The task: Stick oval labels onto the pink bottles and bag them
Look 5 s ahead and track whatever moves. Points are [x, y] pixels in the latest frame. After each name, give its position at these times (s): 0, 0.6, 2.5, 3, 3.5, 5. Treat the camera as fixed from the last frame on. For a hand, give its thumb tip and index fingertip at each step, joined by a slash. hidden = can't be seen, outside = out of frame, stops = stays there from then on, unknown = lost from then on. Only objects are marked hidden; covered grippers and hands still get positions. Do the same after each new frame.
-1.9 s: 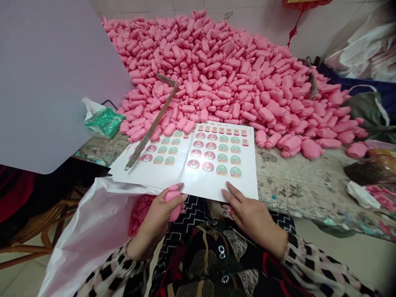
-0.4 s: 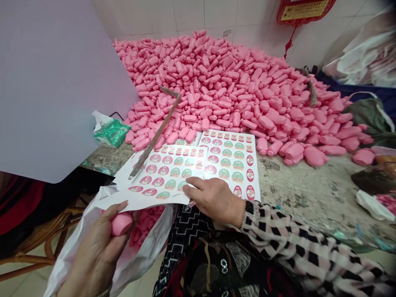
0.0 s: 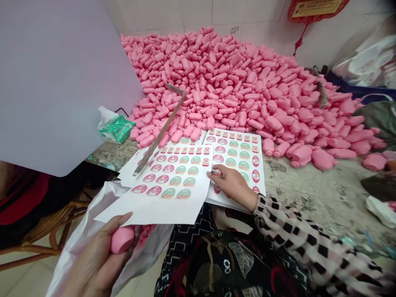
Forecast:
partly used sticker sheet: [166, 183] [168, 181] [165, 160] stops
pink bottle: hidden [126, 228] [130, 179] [129, 185] [156, 192] hidden
right hand: [208, 173]/[211, 170] [207, 165]/[206, 152] [201, 201]/[191, 186] [191, 196]/[191, 189] [206, 207]/[202, 178] [270, 189]/[269, 191]

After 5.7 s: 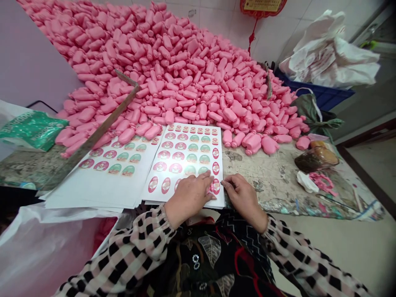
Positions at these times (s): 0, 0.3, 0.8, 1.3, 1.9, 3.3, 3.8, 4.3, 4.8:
pink bottle: hidden hidden [209, 185] [193, 193] [195, 195] hidden hidden hidden hidden
pink bottle: [252, 141] [252, 141] [252, 141] [252, 141] [252, 141] [254, 139] [188, 199] [202, 213] [201, 213]
pink oval label: [215, 186] [216, 188] [227, 180] [195, 202] [192, 202] hidden hidden hidden hidden
left hand: [213, 198]/[214, 179] [213, 197]/[216, 176] [215, 197]/[216, 174] [188, 166]/[199, 177] [189, 168]/[206, 181] [124, 218]/[131, 196] [192, 185]/[192, 183] [192, 219]/[208, 199] [192, 218]/[208, 199]
right hand: [225, 181]/[225, 184] [220, 181]/[225, 184] [233, 177]/[236, 180] [204, 188]/[210, 191] [202, 188]/[207, 192] [250, 138]/[259, 133] [205, 195]/[202, 181] [215, 185]/[215, 186] [215, 188]/[214, 189]

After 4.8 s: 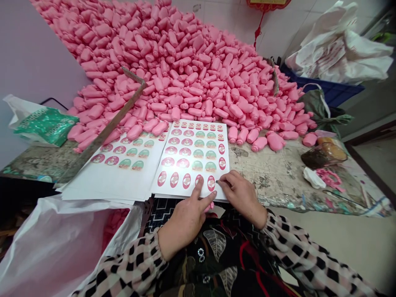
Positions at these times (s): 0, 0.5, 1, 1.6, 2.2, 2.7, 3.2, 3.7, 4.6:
pink bottle: [209, 206] [203, 206] [194, 205] [191, 196] [190, 198] [122, 205] hidden hidden hidden
pink bottle: [259, 144] [259, 144] [259, 144] [259, 144] [259, 144] [259, 144] [258, 144] [212, 199] [198, 209]
pink oval label: [211, 183] [211, 183] [219, 170] [196, 194] [194, 199] [123, 208] hidden hidden hidden
left hand: [200, 211]/[215, 193] [199, 210]/[217, 191] [200, 203]/[205, 182] [186, 173]/[203, 175] [199, 185]/[202, 179] [144, 211]/[137, 191] [125, 210]/[129, 192] [217, 210]/[216, 177] [196, 210]/[206, 193]
right hand: [222, 182]/[221, 184] [215, 180]/[220, 185] [223, 170]/[227, 172] [204, 192]/[207, 193] [210, 189]/[212, 190] [233, 158]/[234, 159] [253, 149]/[264, 142] [223, 201]/[214, 191] [210, 178]/[210, 180]

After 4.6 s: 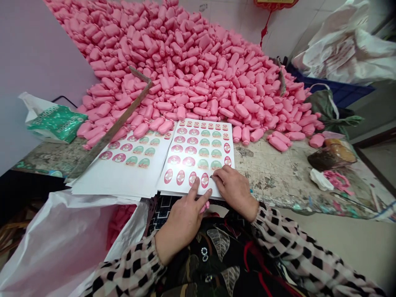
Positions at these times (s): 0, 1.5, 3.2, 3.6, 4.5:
pink bottle: [204, 207] [187, 198] [83, 244] hidden hidden
pink bottle: [257, 134] [257, 134] [257, 136] [224, 162] [192, 200]
pink oval label: [205, 180] [195, 194] [85, 244] hidden hidden
left hand: [201, 208]/[211, 191] [178, 173]/[197, 174] [95, 246]/[88, 225] [159, 198]/[158, 182] [194, 205]/[197, 189]
right hand: [215, 177]/[216, 179] [202, 191]/[208, 193] [254, 135]/[262, 133] [226, 159]/[225, 150] [203, 174]/[202, 175]

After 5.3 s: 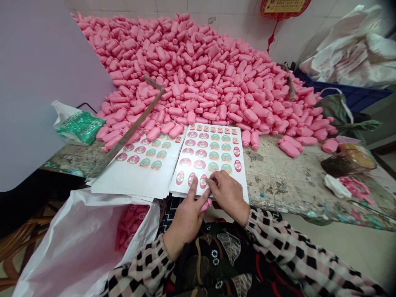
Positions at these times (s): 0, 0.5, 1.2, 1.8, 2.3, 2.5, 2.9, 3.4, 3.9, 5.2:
pink bottle: [206, 204] [203, 207] [201, 197] [201, 200] [118, 218] hidden hidden hidden hidden hidden
pink bottle: [289, 148] [289, 148] [289, 148] [289, 148] [287, 146] [287, 146] [256, 157] [181, 190] [191, 206] [172, 208]
pink oval label: [204, 181] [209, 172] [204, 196] [201, 200] hidden hidden hidden hidden hidden hidden
pink oval label: [191, 178] [191, 178] [191, 178] [191, 178] [191, 178] [191, 178] [191, 178] [191, 178] [191, 178] [204, 176]
left hand: [202, 207]/[211, 187] [203, 209]/[209, 191] [194, 178]/[210, 181] [208, 190]/[208, 186] [138, 213]/[135, 217] unknown
right hand: [210, 179]/[212, 182] [215, 169]/[219, 172] [211, 194]/[215, 195] [215, 191]/[218, 191] [288, 146]/[290, 147] [285, 146]/[291, 150] [255, 161]/[257, 158] [213, 182]/[208, 181] [201, 175]/[203, 178] [210, 175]/[216, 177]

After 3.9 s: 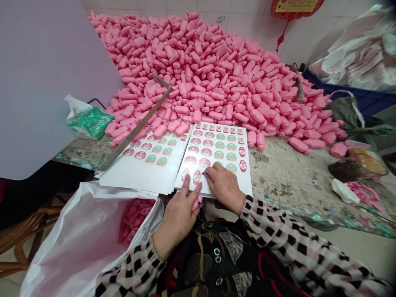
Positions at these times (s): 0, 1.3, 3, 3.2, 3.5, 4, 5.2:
pink bottle: [197, 202] [180, 202] [145, 192] hidden hidden hidden hidden
pink bottle: [299, 145] [299, 145] [299, 145] [298, 143] [298, 142] [269, 152] [184, 199]
pink oval label: [197, 177] [210, 173] [135, 197] hidden hidden hidden hidden
left hand: [196, 203]/[202, 185] [189, 189]/[189, 184] [149, 189]/[150, 183] unknown
right hand: [206, 173]/[207, 176] [216, 173]/[222, 175] [255, 161]/[257, 161] [300, 147]/[299, 145] [298, 144]/[298, 144] [273, 157]/[272, 148] [194, 170]/[196, 172]

